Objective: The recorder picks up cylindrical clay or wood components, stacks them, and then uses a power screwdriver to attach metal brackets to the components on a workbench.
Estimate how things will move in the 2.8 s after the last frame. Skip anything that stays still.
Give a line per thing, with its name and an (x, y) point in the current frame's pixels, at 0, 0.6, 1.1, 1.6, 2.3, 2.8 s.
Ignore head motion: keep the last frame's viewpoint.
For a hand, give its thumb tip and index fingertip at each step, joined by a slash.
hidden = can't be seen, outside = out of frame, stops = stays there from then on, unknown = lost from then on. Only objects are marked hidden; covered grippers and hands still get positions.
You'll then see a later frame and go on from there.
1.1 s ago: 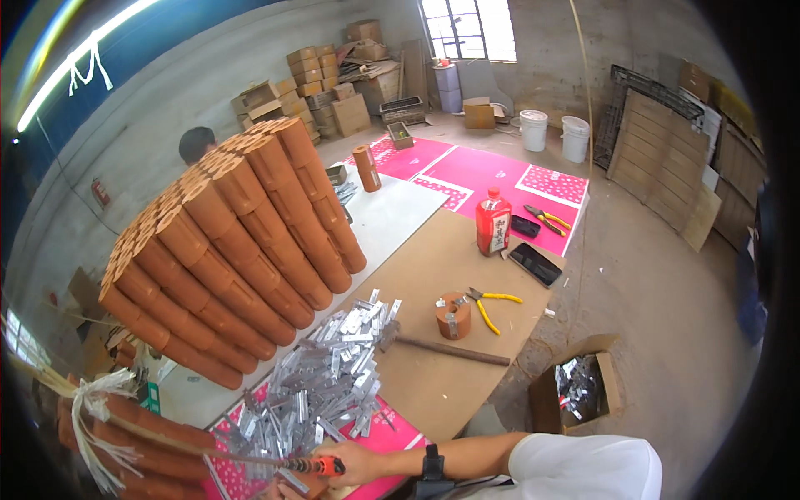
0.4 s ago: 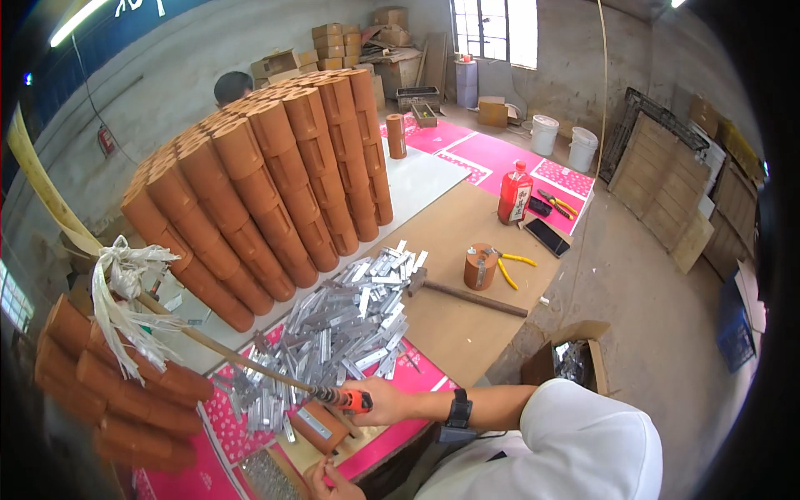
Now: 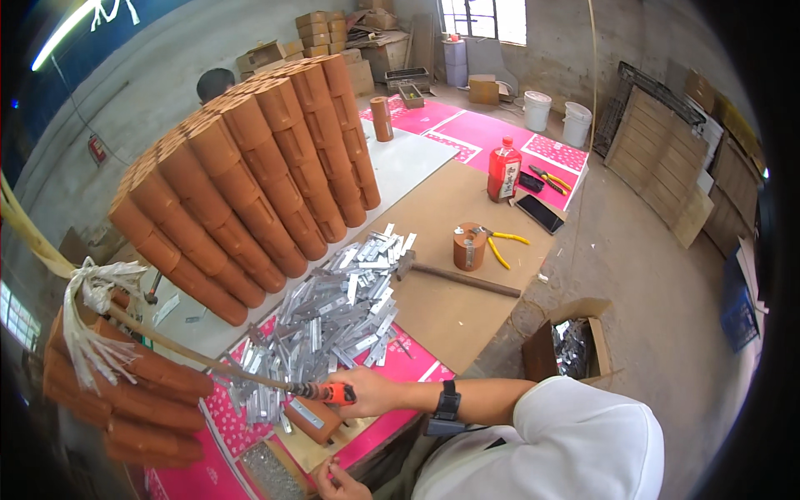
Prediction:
orange power screwdriver: (331, 392) (321, 396) (329, 403) (328, 400) (357, 389) (359, 366)
left hand: (332, 464)/(329, 460) (365, 445)/(360, 439) (364, 447)/(361, 443) (337, 455)/(332, 452) (372, 443)/(365, 440) (379, 430)/(371, 425)
right hand: (340, 412)/(333, 394) (334, 412)/(328, 395) (339, 416)/(329, 400) (338, 416)/(327, 400) (355, 412)/(345, 395) (356, 392)/(351, 384)

